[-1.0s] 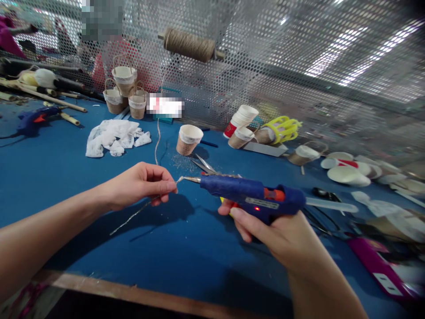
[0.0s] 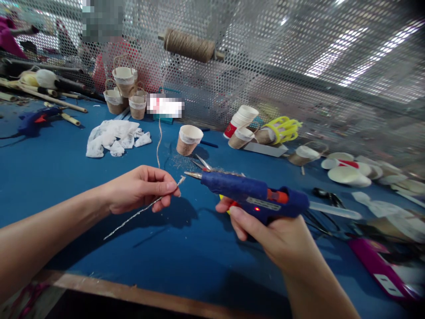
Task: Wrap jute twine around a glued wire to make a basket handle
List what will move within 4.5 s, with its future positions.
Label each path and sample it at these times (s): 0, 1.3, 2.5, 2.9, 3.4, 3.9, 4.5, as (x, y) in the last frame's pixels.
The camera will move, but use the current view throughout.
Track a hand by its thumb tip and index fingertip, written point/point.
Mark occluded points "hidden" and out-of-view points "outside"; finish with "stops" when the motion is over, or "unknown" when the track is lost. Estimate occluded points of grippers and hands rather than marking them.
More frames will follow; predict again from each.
blue hot glue gun: (262, 197) (255, 192) (253, 199) (256, 198) (258, 190) stops
thin twisted metal wire: (146, 207) (150, 206) (144, 203) (145, 206) (178, 179) stops
left hand: (177, 186)/(176, 195) (177, 183)/(176, 193) (177, 183)/(170, 190) (180, 184)/(172, 190) stops

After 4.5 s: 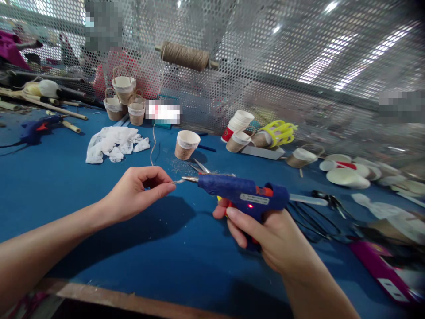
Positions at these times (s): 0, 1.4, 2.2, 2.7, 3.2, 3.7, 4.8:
thin twisted metal wire: (177, 183) (149, 210) stops

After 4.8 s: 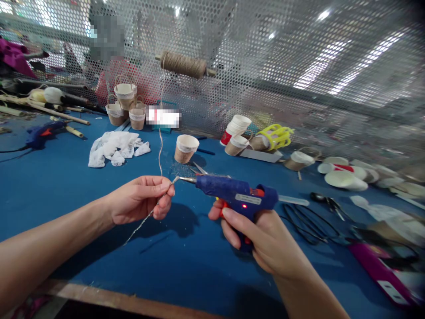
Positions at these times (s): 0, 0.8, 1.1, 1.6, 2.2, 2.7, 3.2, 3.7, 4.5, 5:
blue hot glue gun: (244, 194) (224, 182) (212, 186) (222, 180) (235, 182) (247, 182) (233, 168) (231, 168) (237, 173) (237, 173)
thin twisted metal wire: (151, 212) (145, 199) (139, 186) (143, 190) (144, 191) (145, 193) (148, 200) (160, 211) (190, 232) (187, 235)
strand of jute twine: (161, 147) (154, 142) (150, 135) (154, 134) (154, 135) (155, 134) (155, 132) (156, 136) (164, 142) (163, 144)
scissors with red and yellow handles: (206, 174) (206, 174) (206, 174) (224, 185) (223, 187) (214, 214) stops
left hand: (171, 188)/(170, 195) (168, 178)/(168, 184) (155, 161)/(157, 166) (158, 166)/(158, 170) (161, 170)/(161, 175) (161, 171)/(161, 176) (167, 177)/(167, 183) (177, 187)/(173, 192) (181, 185)/(178, 189) (182, 190)/(178, 191)
right hand: (220, 206)/(215, 208) (213, 188)/(215, 192) (203, 190)/(204, 194) (218, 184)/(220, 192) (229, 187)/(230, 195) (237, 188)/(230, 199) (231, 168)/(236, 177) (228, 170)/(232, 174) (182, 203)/(182, 204) (183, 201)/(188, 208)

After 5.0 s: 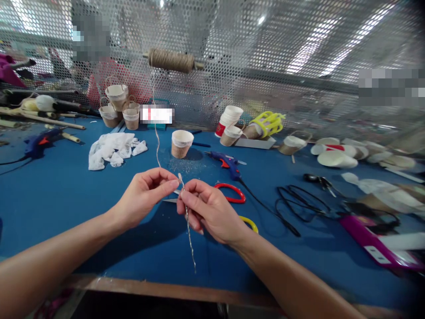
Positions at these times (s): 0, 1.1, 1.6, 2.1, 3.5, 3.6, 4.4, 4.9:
thin twisted metal wire: (187, 222) (188, 210) (191, 223) (185, 212) (199, 224) (197, 220) (194, 224) (189, 221)
left hand: (179, 182)/(176, 184) (180, 188)/(175, 191) (182, 186)/(177, 188) (182, 187)/(178, 189) (184, 187)/(175, 192) stops

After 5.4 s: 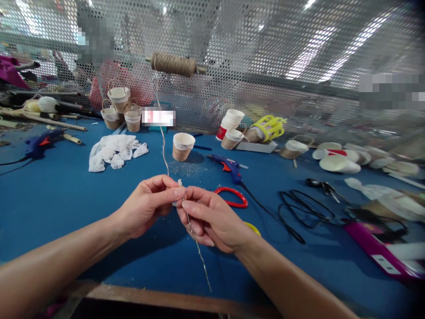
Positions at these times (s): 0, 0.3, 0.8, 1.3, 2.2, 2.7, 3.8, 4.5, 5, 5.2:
thin twisted metal wire: (193, 232) (192, 228) (189, 227) (187, 219) (186, 200) (181, 193) (196, 233) (187, 219) (190, 218) (187, 208)

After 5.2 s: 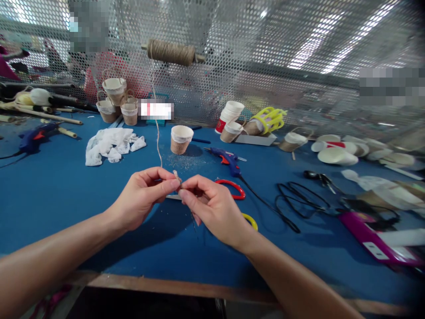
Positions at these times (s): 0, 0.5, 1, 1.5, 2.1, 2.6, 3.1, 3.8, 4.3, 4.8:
thin twisted metal wire: (184, 199) (193, 216) (194, 217) (192, 217) (187, 210) (186, 212) (187, 210) (180, 188) (195, 217) (194, 217)

